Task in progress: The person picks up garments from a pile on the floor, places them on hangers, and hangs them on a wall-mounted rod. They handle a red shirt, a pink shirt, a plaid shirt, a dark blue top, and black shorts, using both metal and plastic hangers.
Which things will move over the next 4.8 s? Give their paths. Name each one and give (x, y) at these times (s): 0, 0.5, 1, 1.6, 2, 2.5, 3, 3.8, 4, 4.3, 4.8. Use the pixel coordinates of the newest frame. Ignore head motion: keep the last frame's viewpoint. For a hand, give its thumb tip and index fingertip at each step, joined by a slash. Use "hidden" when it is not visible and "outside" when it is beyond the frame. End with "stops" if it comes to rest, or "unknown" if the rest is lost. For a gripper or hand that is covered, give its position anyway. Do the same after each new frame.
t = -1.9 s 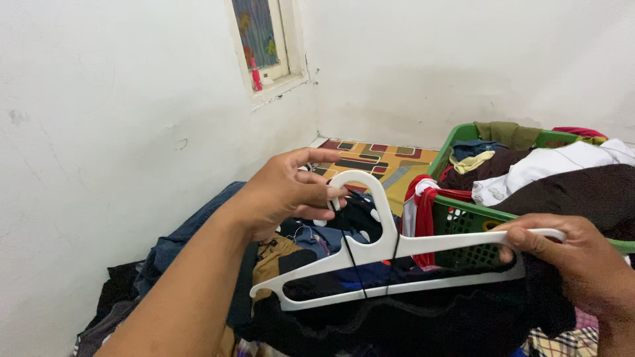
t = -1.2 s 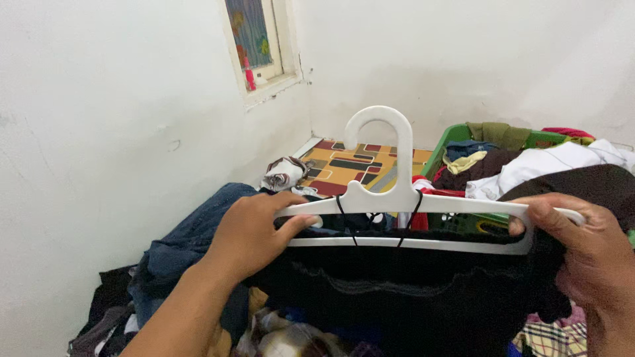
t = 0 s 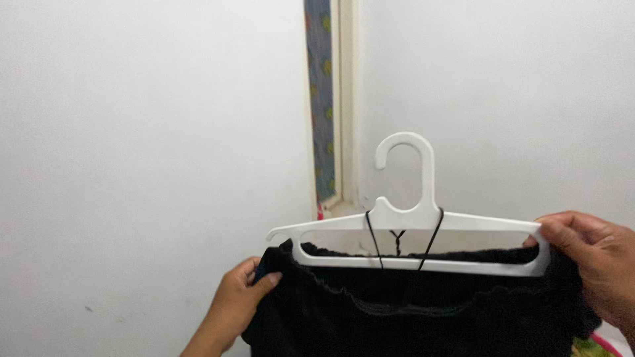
white plastic hanger: (409, 224) (274, 20) hidden hidden hidden hidden hidden hidden hidden hidden hidden
black shorts: (412, 317) (338, 206) (117, 127) hidden hidden hidden hidden hidden hidden hidden hidden
left hand: (280, 275)/(281, 271) (51, 143)/(91, 129) unknown
right hand: (551, 227)/(537, 239) (487, 40)/(470, 75) outside unknown

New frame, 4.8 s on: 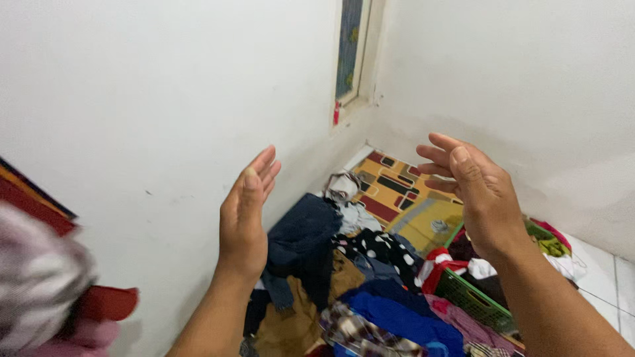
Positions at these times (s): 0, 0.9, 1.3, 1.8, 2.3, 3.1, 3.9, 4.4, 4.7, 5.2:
metal wire hanger: hidden hidden hidden hidden hidden (228, 347) (281, 306) (375, 326) (394, 338) (411, 290)
left hand: (248, 175)/(269, 152) (298, 280)/(302, 263) (286, 306)/(291, 287) (212, 337)/(218, 317) (218, 356)/(212, 347) outside (259, 340)/(256, 324) (337, 343)/(336, 344) (348, 344)/(349, 350) outside
right hand: (457, 149)/(431, 139) (408, 268)/(396, 258) (390, 293)/(380, 281) (325, 298)/(318, 286) (258, 331)/(255, 323) (248, 356)/(245, 351) (304, 312)/(304, 311) (384, 329)/(393, 306) (425, 354)/(424, 342) (430, 326)/(437, 333)

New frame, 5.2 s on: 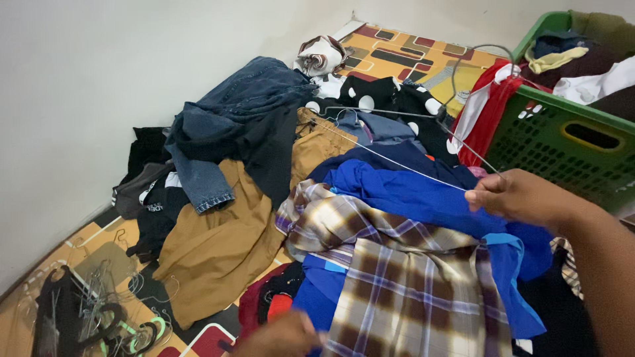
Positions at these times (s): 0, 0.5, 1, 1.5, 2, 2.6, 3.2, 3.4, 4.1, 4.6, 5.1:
metal wire hanger: (422, 141) (378, 170) (360, 180) (325, 198) (317, 157) (291, 184) (313, 196) (322, 196) (320, 200) (365, 134) (307, 68)
brown and purple plaid garment: (407, 273) (417, 278) (426, 282) (392, 269) (391, 264) (390, 275) (397, 260) (397, 252) (421, 190) (435, 171) (414, 159)
left hand: (326, 318)/(309, 329) (360, 331)/(351, 308) (348, 200)/(351, 189) (343, 211)/(348, 174) (356, 193)/(323, 174) (319, 175)/(295, 172) (349, 201)/(333, 183) (344, 226)/(340, 179) (311, 227)/(318, 185) (380, 109)/(380, 115) (309, 20)/(299, 30)
right hand: (463, 197)/(477, 210) (431, 211)/(452, 222) (415, 216)/(432, 235) (379, 224)/(399, 241) (375, 203)/(379, 223) (354, 235)/(356, 239) (389, 166)/(385, 178) (404, 139)/(403, 152) (520, 78)/(499, 86) (554, 34)/(528, 51) outside/(612, 35)

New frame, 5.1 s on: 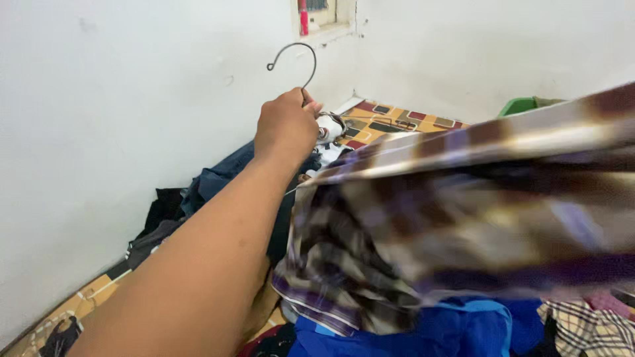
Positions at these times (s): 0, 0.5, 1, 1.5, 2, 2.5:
metal wire hanger: (317, 139) (362, 99) (366, 119) (384, 77) (477, 36) (453, 72)
brown and purple plaid garment: (417, 218) (399, 222) (395, 235) (421, 214) (428, 193) (363, 209)
left hand: (321, 104)/(313, 110) (373, 70)/(365, 87) (386, 87)/(376, 99) (375, 138)/(345, 128) (329, 76)/(330, 82) (304, 89)/(272, 55)
right hand: (586, 127)/(569, 128) (567, 172)/(569, 170) (479, 156)/(461, 163) (503, 131)/(485, 145) (614, 88)/(595, 101) outside/(620, 119)

